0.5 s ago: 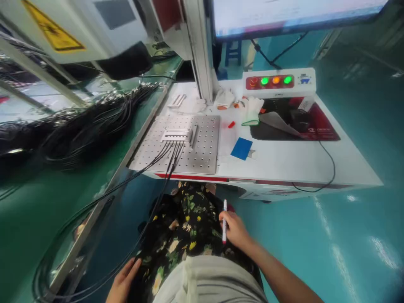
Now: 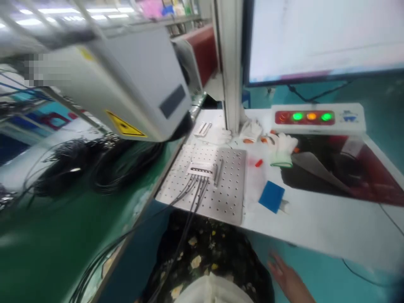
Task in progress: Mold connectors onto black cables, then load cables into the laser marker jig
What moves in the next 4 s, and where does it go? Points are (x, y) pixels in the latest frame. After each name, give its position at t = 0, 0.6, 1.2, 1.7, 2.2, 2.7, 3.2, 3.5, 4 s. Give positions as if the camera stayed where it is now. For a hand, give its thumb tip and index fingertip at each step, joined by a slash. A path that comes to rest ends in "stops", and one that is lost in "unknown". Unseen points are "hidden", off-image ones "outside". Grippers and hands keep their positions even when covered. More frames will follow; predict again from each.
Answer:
white marker pen with red end: (238, 250) (223, 200) (215, 173) (219, 171) (224, 171) (227, 171) (226, 165) (225, 161) (201, 155)
right hand: (270, 264)/(267, 255) (213, 202)/(212, 198) (207, 178)/(210, 172) (210, 176)/(213, 169) (220, 174)/(218, 169) (223, 174)/(221, 169) unknown

